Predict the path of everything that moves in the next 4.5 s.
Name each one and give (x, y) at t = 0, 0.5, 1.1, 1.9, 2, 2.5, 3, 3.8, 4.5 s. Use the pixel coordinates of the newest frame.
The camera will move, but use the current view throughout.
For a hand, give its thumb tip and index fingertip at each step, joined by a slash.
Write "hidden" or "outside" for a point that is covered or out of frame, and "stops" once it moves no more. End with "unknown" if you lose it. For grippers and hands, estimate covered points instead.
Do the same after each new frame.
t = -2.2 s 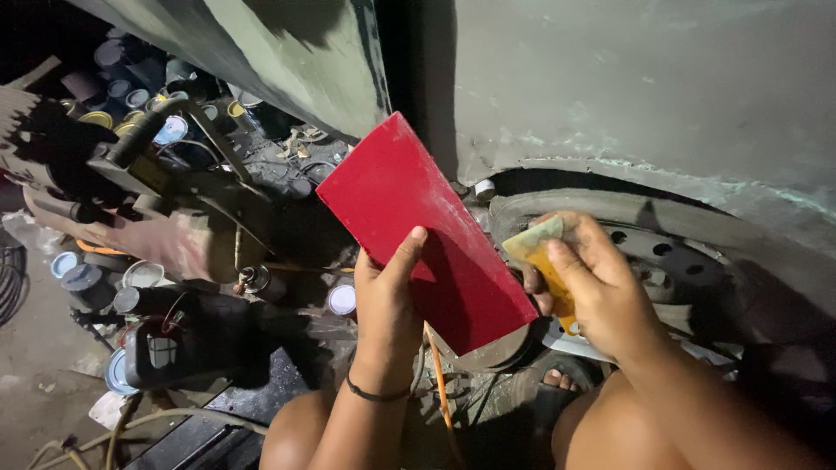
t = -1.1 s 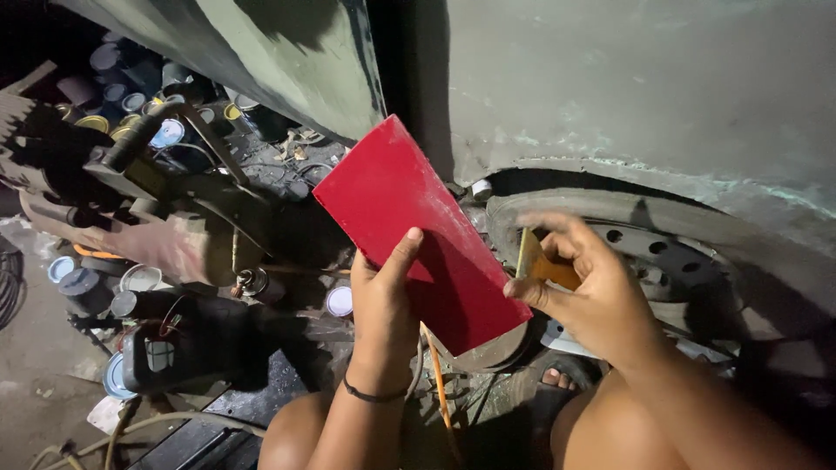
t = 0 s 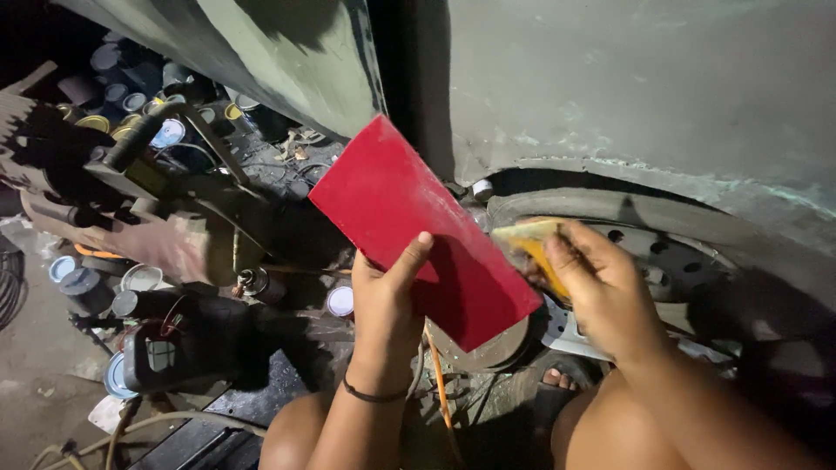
red plastic spreader sheet: (425, 235) (423, 226) (447, 235) (463, 249) (462, 252) (459, 260) (448, 242) (452, 244) (458, 246)
yellow putty knife: (539, 251) (529, 237) (542, 248) (550, 241) (552, 240) (557, 241) (537, 235) (532, 243) (534, 245)
left hand: (437, 224)/(410, 221) (453, 236)/(422, 224) (483, 250)/(446, 236) (475, 244)/(409, 210) (454, 243)/(372, 205) (459, 244)/(422, 212) (460, 253)/(447, 241) (463, 255)/(451, 240) (470, 257)/(457, 245)
right hand: (550, 233)/(533, 229) (541, 235)/(525, 254) (533, 238)/(529, 252) (575, 237)/(562, 273) (574, 232)/(569, 270) (579, 237)/(577, 265) (546, 244)/(523, 227) (529, 256)/(516, 227) (533, 255)/(518, 228)

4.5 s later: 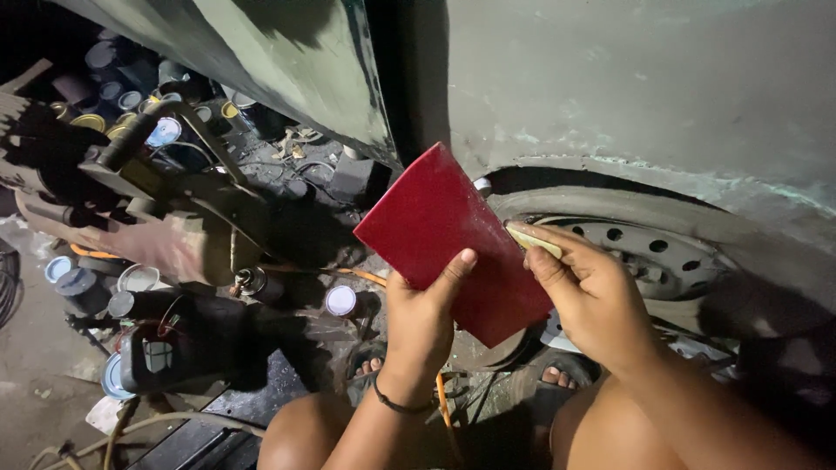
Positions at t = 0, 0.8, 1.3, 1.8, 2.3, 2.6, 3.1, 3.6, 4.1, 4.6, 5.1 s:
red plastic spreader sheet: (456, 244) (469, 257) (468, 258) (470, 260) (470, 262) (470, 263) (471, 264) (472, 265) stops
yellow putty knife: (533, 243) (544, 254) (542, 259) (543, 260) (540, 263) (539, 265) (538, 266) (540, 266) (538, 267) (538, 270) (543, 273)
left hand: (468, 255)/(455, 243) (475, 259)/(463, 247) (476, 263)/(466, 249) (479, 266)/(469, 252) (481, 269)/(471, 254) (482, 270)/(470, 255) (483, 269)/(471, 253) (485, 272)/(473, 253) (485, 273)/(473, 257) (487, 276)/(476, 261) (491, 279)/(481, 260)
right hand: (532, 253)/(516, 226) (542, 261)/(523, 247) (538, 265)/(520, 250) (537, 266)/(522, 254) (531, 266)/(518, 260) (530, 266)/(522, 269) (527, 269)/(524, 271) (527, 272)/(525, 274) (521, 274)/(516, 277) (522, 279)/(528, 290) (526, 284)/(540, 299)

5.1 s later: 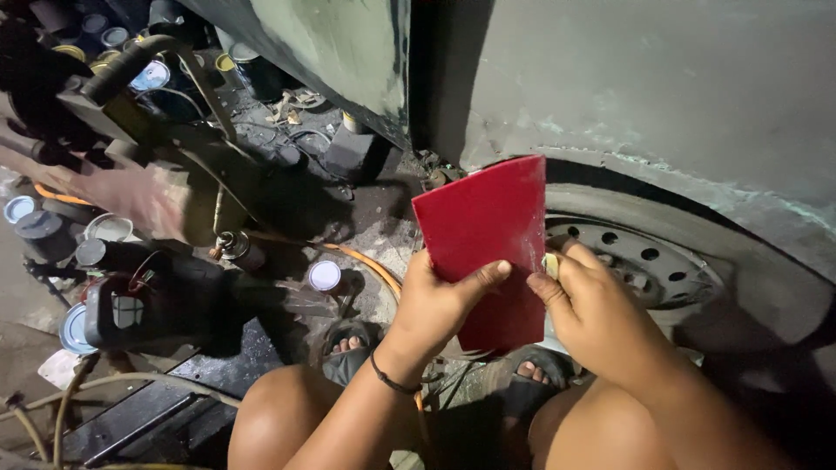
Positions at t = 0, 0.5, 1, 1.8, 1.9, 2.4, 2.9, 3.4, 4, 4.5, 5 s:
red plastic spreader sheet: (490, 253) (494, 256) (466, 233) (483, 245) (487, 247) (491, 248) (483, 244) (485, 246) (484, 245) (490, 247) (480, 243)
yellow putty knife: (551, 266) (551, 270) (556, 249) (598, 270) (597, 272) (602, 270) (613, 257) (602, 264) (609, 260) (606, 262) (615, 257)
left hand: (504, 266)/(493, 246) (507, 270)/(495, 258) (495, 238)/(465, 219) (506, 248)/(478, 229) (511, 250)/(483, 230) (516, 257)/(489, 238) (506, 249)/(480, 231) (510, 252)/(482, 230) (510, 250)/(482, 229) (517, 257)/(490, 237) (503, 247)/(478, 225)
right hand: (534, 276)/(544, 292) (533, 283)/(521, 275) (540, 252)/(527, 268) (533, 277)/(548, 243) (529, 283)/(547, 248) (537, 264)/(550, 250) (554, 243)/(558, 234) (545, 254)/(549, 245) (561, 248)/(556, 245) (549, 247)/(549, 242) (564, 247)/(562, 234)

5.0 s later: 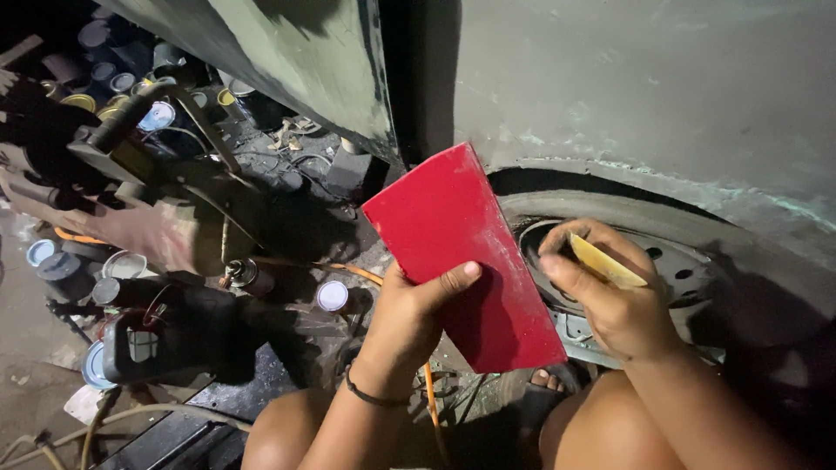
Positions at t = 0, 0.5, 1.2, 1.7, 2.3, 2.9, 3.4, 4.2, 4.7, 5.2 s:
red plastic spreader sheet: (466, 260) (467, 260) (475, 264) (474, 264) (461, 261) (454, 261) (440, 253) stops
yellow putty knife: (600, 265) (590, 268) (596, 265) (606, 260) (598, 263) (603, 263) (615, 260) (632, 269) (626, 259) (623, 255)
left hand: (487, 263)/(464, 243) (489, 267)/(467, 244) (500, 271)/(474, 251) (494, 270)/(472, 251) (472, 245)/(453, 238) (409, 241)/(415, 243) (382, 231)/(396, 230) (387, 226)/(411, 217) stops
right hand: (548, 259)/(546, 246) (533, 268)/(536, 258) (542, 257)/(540, 248) (561, 245)/(554, 252) (537, 253)/(542, 253) (547, 248)/(551, 275) (562, 251)/(546, 235) (565, 244)/(561, 211) (577, 243)/(569, 184) (576, 242)/(562, 190)

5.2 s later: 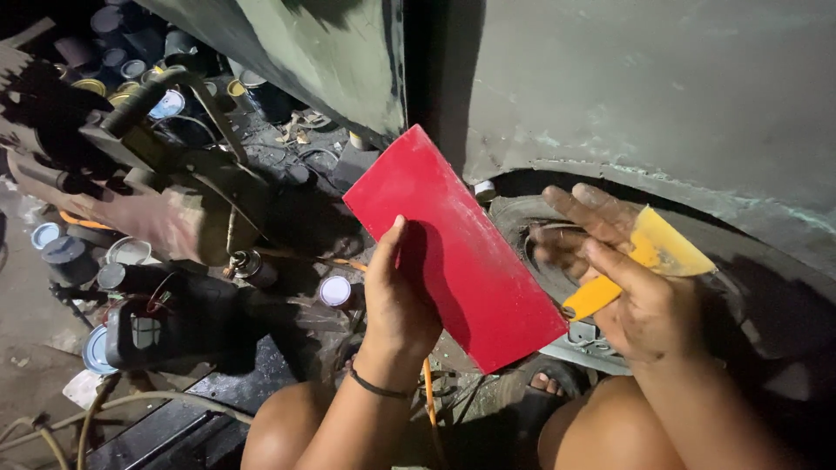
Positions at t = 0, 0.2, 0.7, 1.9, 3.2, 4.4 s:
red plastic spreader sheet: (456, 252) (455, 252) (454, 251) (455, 253) (484, 274) (498, 291)
yellow putty knife: (637, 261) (632, 259) (627, 257) (626, 259) (611, 260) (616, 262)
left hand: (401, 223)/(424, 215) (403, 223)/(425, 217) (403, 222)/(424, 216) (405, 224)/(426, 220) (462, 249)/(468, 240) (493, 255)/(497, 248)
right hand: (590, 246)/(579, 193) (583, 238)/(573, 208) (559, 258)/(564, 213) (572, 242)/(556, 219) (554, 259)/(545, 236) (558, 254)/(551, 249)

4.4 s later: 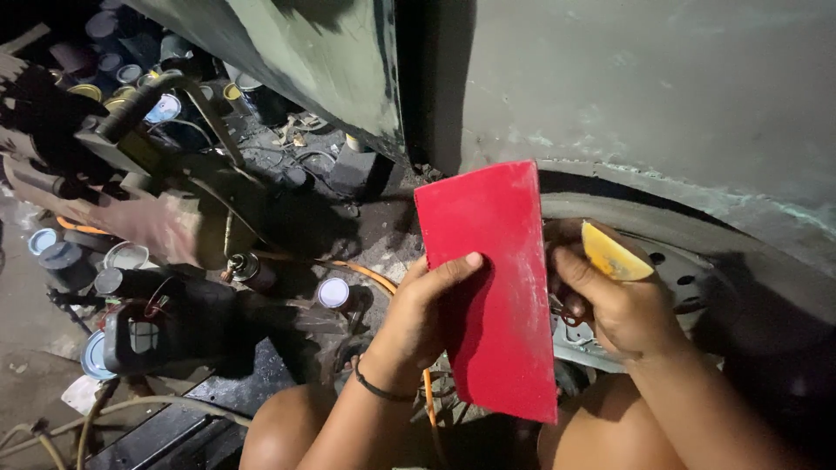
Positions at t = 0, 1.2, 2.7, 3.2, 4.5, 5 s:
red plastic spreader sheet: (494, 290) (471, 264) (493, 333) (543, 320) (540, 310) (545, 309)
yellow putty knife: (610, 260) (581, 262) (613, 254) (625, 247) (639, 235) (642, 233)
left hand: (488, 254)/(492, 247) (415, 215)/(450, 226) (530, 292)/(539, 278) (497, 265)/(489, 255) (500, 280)/(495, 276) (504, 279)/(489, 282)
right hand: (553, 253)/(546, 247) (531, 262)/(530, 245) (563, 253)/(566, 236) (571, 235)/(576, 236) (585, 221)/(590, 225) (590, 218)/(594, 222)

